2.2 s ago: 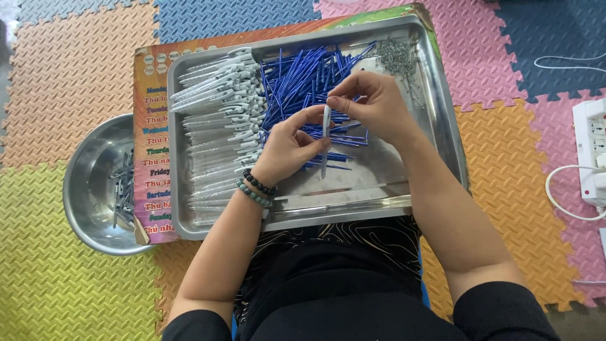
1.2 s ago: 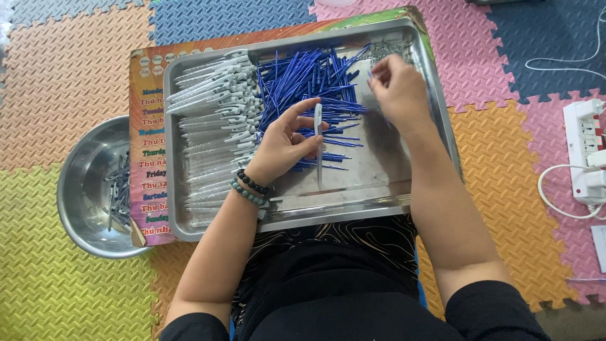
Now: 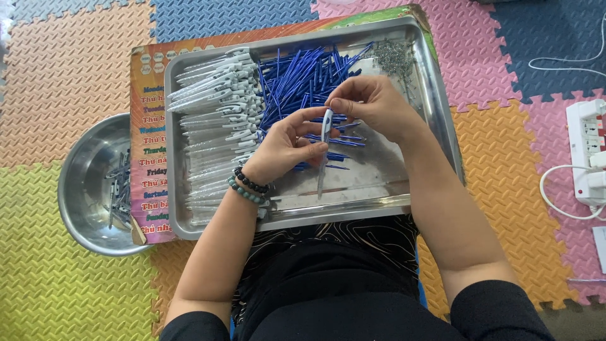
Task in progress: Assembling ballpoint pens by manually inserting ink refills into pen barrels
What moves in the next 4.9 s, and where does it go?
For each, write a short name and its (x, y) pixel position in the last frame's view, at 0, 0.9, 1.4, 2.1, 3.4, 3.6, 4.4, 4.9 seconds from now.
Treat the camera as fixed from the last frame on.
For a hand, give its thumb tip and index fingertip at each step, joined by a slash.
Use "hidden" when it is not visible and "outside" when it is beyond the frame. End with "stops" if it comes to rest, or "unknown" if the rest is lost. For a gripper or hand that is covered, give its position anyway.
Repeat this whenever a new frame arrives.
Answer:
clear pen barrel with white clip: (324, 150) (313, 134) (302, 124) (297, 126) (314, 140) (319, 146) (316, 143) (320, 150)
blue ink refill: hidden hidden hidden (330, 137) (328, 101) (332, 99) (324, 104) (335, 93)
left hand: (324, 149)/(326, 109) (315, 132)/(303, 84) (304, 121)/(290, 79) (291, 113)/(283, 81) (313, 126)/(313, 106) (320, 135)/(321, 114) (317, 132)/(316, 111) (322, 141)/(327, 121)
right hand: (330, 104)/(332, 101) (360, 69)/(359, 64) (348, 118)/(347, 113) (330, 134)/(329, 130) (328, 108)/(325, 82) (332, 95)/(330, 73) (328, 98)/(329, 98) (337, 91)/(343, 70)

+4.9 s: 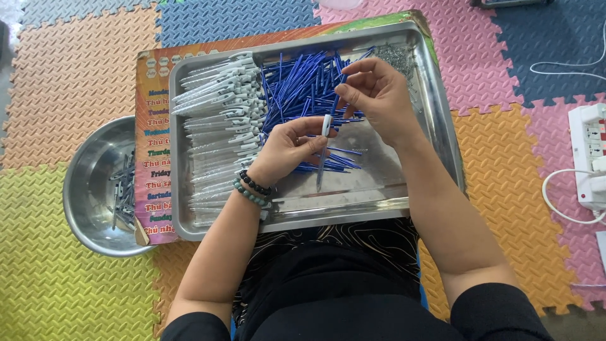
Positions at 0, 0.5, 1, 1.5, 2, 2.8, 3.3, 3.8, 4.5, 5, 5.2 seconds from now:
clear pen barrel with white clip: (323, 151) (323, 152) (323, 151) (324, 153) (326, 159) (320, 155) (233, 101) (111, 164) hidden hidden hidden
clear pen barrel with white clip: hidden hidden hidden hidden hidden hidden hidden hidden (220, 134) (301, 134) (327, 148)
blue ink refill: (338, 95) (336, 98) (332, 108) (330, 113) (331, 119) hidden hidden hidden hidden hidden hidden
left hand: (324, 142)/(330, 123) (325, 142)/(332, 123) (323, 139)/(329, 119) (321, 140)/(329, 121) (325, 145)/(331, 126) (321, 141)/(328, 121) (239, 111)/(235, 82) (115, 175)/(101, 162) (231, 147)/(234, 136) (304, 133)/(302, 94) (328, 147)/(331, 113)
right hand: (339, 93)/(346, 72) (333, 96)/(342, 86) (329, 100)/(335, 92) (329, 106)/(331, 106) (329, 116)/(332, 114) (357, 79)/(359, 79) (353, 153)/(355, 145) (354, 149)/(355, 147) (349, 112)/(347, 107) (348, 82)/(352, 79) (340, 87)/(346, 84)

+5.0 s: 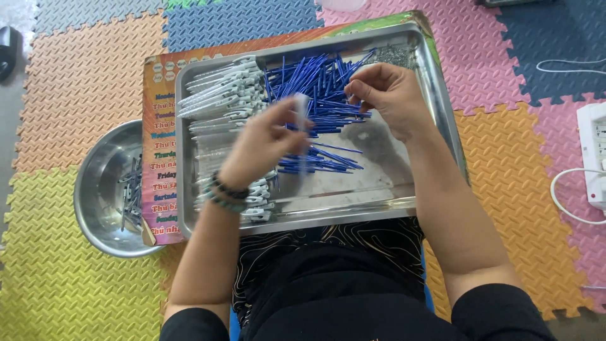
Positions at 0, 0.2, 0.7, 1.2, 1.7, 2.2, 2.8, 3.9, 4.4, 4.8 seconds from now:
clear pen barrel with white clip: (302, 135) (329, 149) (324, 149) (308, 135) (316, 150) (317, 154) (321, 168) (321, 150) (314, 147) (311, 139)
blue ink refill: hidden hidden hidden (340, 101) (349, 80) (368, 154) stops
blue ink refill: hidden hidden hidden hidden hidden (343, 98) (341, 111) hidden hidden hidden
dark blue pen insert: hidden hidden hidden hidden hidden hidden hidden (359, 104) (371, 90) (328, 110)
left hand: (305, 134)/(303, 97) (330, 148)/(332, 114) (326, 149)/(325, 114) (310, 134)/(302, 100) (318, 150)/(318, 110) (319, 155)/(322, 116) (323, 165)/(331, 125) (322, 151)/(320, 104) (317, 143)/(312, 101) (314, 136)/(307, 95)
right hand: (349, 83)/(352, 81) (341, 89)/(346, 86) (326, 110)/(330, 105) (349, 103)/(349, 100) (359, 72)/(363, 74) (355, 80)/(357, 77) (344, 94)/(349, 88) (362, 106)/(365, 101) (374, 100)/(369, 89) (332, 124)/(330, 103)

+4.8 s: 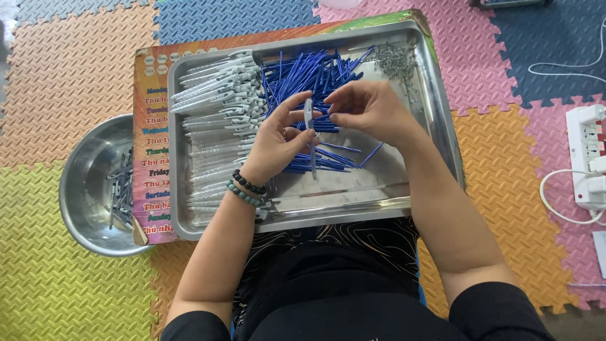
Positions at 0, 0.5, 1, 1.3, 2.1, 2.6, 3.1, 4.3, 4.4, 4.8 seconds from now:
clear pen barrel with white clip: (311, 136) (318, 147) (308, 134) (311, 137) (326, 153) (326, 153) (321, 149) stops
dark blue pen insert: (329, 108) (335, 103) (322, 115) (319, 123) (334, 99) (335, 104) stops
left hand: (313, 134)/(308, 92) (321, 145)/(320, 102) (311, 129)/(301, 93) (315, 133)/(307, 97) (328, 153)/(331, 121) (328, 150)/(331, 122) (323, 145)/(328, 119) (326, 154)/(329, 118) stops
right hand: (332, 122)/(330, 100) (334, 96)/(335, 83) (324, 125)/(321, 105) (325, 128)/(326, 108) (332, 102)/(338, 75) (336, 92)/(332, 84) (334, 93)/(329, 90) (333, 100)/(334, 102) stops

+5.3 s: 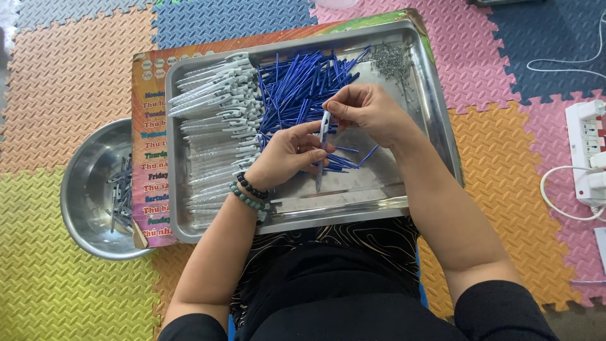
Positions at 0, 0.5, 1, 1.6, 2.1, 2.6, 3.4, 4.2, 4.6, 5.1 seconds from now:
clear pen barrel with white clip: (322, 150) (323, 152) (321, 151) (155, 115) (108, 210) hidden hidden hidden hidden hidden
clear pen barrel with white clip: hidden hidden hidden hidden hidden hidden (221, 94) (325, 145) (322, 144) (309, 131)
left hand: (323, 156)/(327, 121) (323, 157)/(327, 121) (322, 157)/(326, 121) (170, 137)/(137, 96) (102, 196)/(81, 189) (194, 135)/(190, 119) (223, 91)/(226, 82) (327, 135)/(329, 113) (322, 136)/(326, 113) (305, 118)/(300, 84)
right hand: (326, 106)/(329, 107) (327, 108)/(331, 110) (327, 106)/(330, 109) (354, 96)/(352, 90) (402, 75)/(401, 75) (403, 92)/(402, 92) (355, 76)/(357, 67) (329, 99)/(336, 91) (328, 100)/(335, 94) (335, 96)/(339, 95)

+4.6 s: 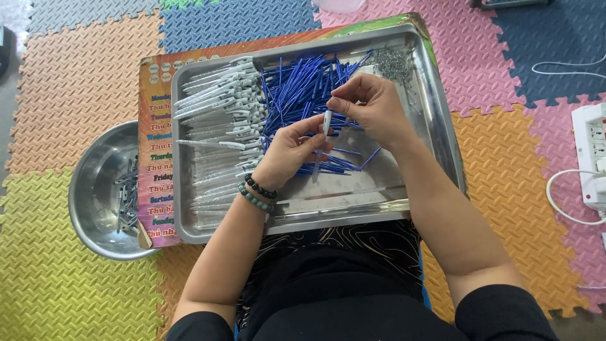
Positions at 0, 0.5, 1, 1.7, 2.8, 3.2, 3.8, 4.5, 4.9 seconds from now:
clear pen barrel with white clip: (322, 145) (310, 132) (299, 128) (315, 138) (323, 149) (328, 153) stops
dark blue pen insert: hidden hidden (335, 111) (321, 88) (336, 101) (335, 105) (329, 110) (329, 108) (337, 104)
left hand: (322, 137)/(326, 115) (305, 119)/(301, 86) (292, 113)/(286, 88) (313, 126)/(315, 105) (325, 140)/(330, 120) (328, 142)/(334, 123) (324, 136)/(332, 118) stops
right hand: (328, 102)/(335, 96) (336, 98)/(340, 97) (342, 111)/(343, 107) (332, 119)/(332, 82) (340, 85)/(332, 80) (338, 90)/(338, 93) (326, 107)/(327, 114) (329, 103)/(329, 107) (339, 87)/(335, 91)

